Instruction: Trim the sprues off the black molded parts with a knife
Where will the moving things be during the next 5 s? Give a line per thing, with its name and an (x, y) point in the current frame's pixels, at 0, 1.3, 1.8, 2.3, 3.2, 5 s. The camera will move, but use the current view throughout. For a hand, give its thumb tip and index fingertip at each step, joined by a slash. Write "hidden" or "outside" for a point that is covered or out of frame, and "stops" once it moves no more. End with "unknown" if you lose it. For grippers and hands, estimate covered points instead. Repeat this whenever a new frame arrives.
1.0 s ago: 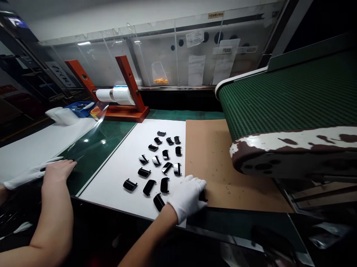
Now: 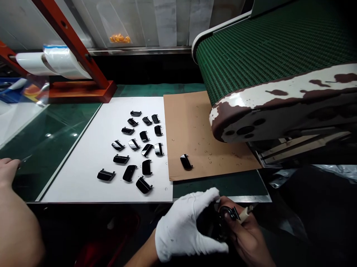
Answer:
trimming knife with cream handle: (245, 214) (246, 223) (248, 225) (256, 227) (229, 220) outside
glossy black molded part: (209, 221) (204, 222) (204, 222) (206, 225) (218, 221) (211, 235)
black plastic sprue: (228, 214) (221, 215) (222, 216) (223, 218) hidden hidden
left hand: (234, 258)/(223, 191) (224, 250)/(213, 192) (225, 251)/(214, 193) (227, 252)/(216, 197) (239, 251)/(213, 194) (231, 262)/(218, 201)
right hand: (225, 210)/(223, 227) (224, 217)/(217, 215) (225, 219)/(217, 215) (227, 218)/(219, 223) (224, 208)/(215, 214) (227, 251)/(227, 248)

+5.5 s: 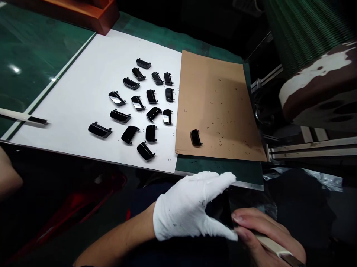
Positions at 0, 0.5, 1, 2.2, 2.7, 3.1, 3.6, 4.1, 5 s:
trimming knife with cream handle: (277, 249) (283, 240) (294, 223) (298, 239) (307, 249) (306, 247) (294, 240) (294, 240) (255, 209)
glossy black molded part: (222, 209) (237, 187) (281, 174) (283, 179) (292, 193) (282, 187) (273, 183) (272, 182) (211, 197)
left hand: (247, 244)/(238, 179) (234, 226)/(223, 166) (246, 254)/(243, 206) (264, 256)/(270, 195) outside/(304, 215) (280, 266)/(293, 216) (272, 255)/(274, 213) (270, 253)/(271, 208) (224, 234)/(213, 163)
right hand: (234, 224)/(234, 224) (241, 205)/(245, 206) (266, 184)/(272, 189) (268, 193)/(275, 197) (275, 210)/(274, 214) (271, 205)/(274, 208) (266, 200)/(267, 202) (265, 201)/(268, 203) (226, 205)/(224, 203)

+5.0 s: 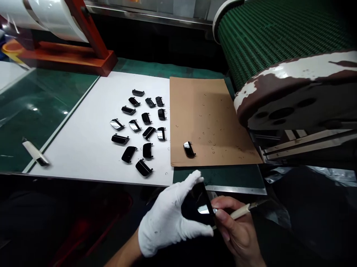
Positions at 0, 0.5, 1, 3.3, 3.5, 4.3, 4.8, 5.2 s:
trimming knife with cream handle: (242, 211) (240, 215) (241, 218) hidden (262, 184) (223, 132) (250, 204) (274, 241)
glossy black molded part: (189, 150) (189, 150) (189, 150) (189, 150) (189, 150) (205, 136) (216, 177) (226, 197)
glossy black molded part: (201, 204) (197, 202) (197, 204) (190, 160) (188, 158) (189, 153) stops
left hand: (214, 239)/(199, 171) (213, 227)/(199, 172) (213, 226)/(199, 174) (161, 148)/(150, 147) (146, 177)/(156, 173) (197, 158)/(190, 139) (220, 190)/(210, 163) (238, 225)/(228, 177)

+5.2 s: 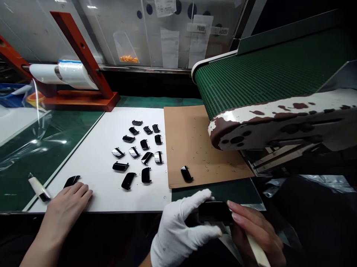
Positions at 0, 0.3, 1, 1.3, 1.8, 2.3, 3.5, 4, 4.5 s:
trimming knife with cream handle: (257, 250) (257, 254) (267, 241) (275, 241) (278, 241) (268, 226) hidden (252, 217) (242, 232)
glossy black molded part: (214, 212) (215, 214) (226, 207) (236, 203) (238, 200) (233, 191) hidden hidden hidden
glossy black molded part: (187, 174) (187, 174) (187, 174) (187, 174) (187, 174) (188, 174) (194, 181) (212, 199) (208, 208)
left hand: (224, 236)/(212, 193) (222, 227)/(212, 193) (225, 215)/(219, 190) (234, 224)/(220, 186) (196, 186)/(191, 163) (190, 183)/(186, 162) (198, 190)/(192, 163) (227, 225)/(212, 174) (224, 229)/(212, 182)
right hand: (233, 216)/(232, 220) (230, 220)/(230, 222) (232, 221)/(230, 223) (244, 220)/(239, 229) (245, 218)/(240, 223) (244, 210)/(241, 217) unknown

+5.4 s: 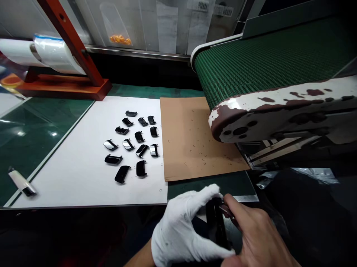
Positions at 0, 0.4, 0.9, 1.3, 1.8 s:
trimming knife with cream handle: (226, 210) (223, 207) (219, 208) (219, 209) (235, 210)
glossy black molded part: (216, 222) (213, 218) (210, 211) (208, 209) (206, 205)
left hand: (240, 266)/(217, 186) (235, 251)/(213, 183) (229, 239)/(208, 184) (226, 235)/(207, 183) (227, 242)/(206, 178)
right hand: outside/(221, 218) (224, 263)/(217, 216) (217, 243)/(216, 216) (216, 237)/(216, 216) (246, 251)/(222, 216)

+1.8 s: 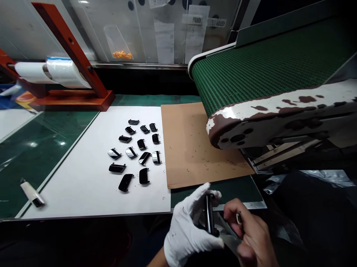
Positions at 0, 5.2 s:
trimming knife with cream handle: (238, 219) (267, 210)
glossy black molded part: (209, 214) (111, 179)
right hand: (250, 264)/(227, 226) (251, 191)/(243, 191)

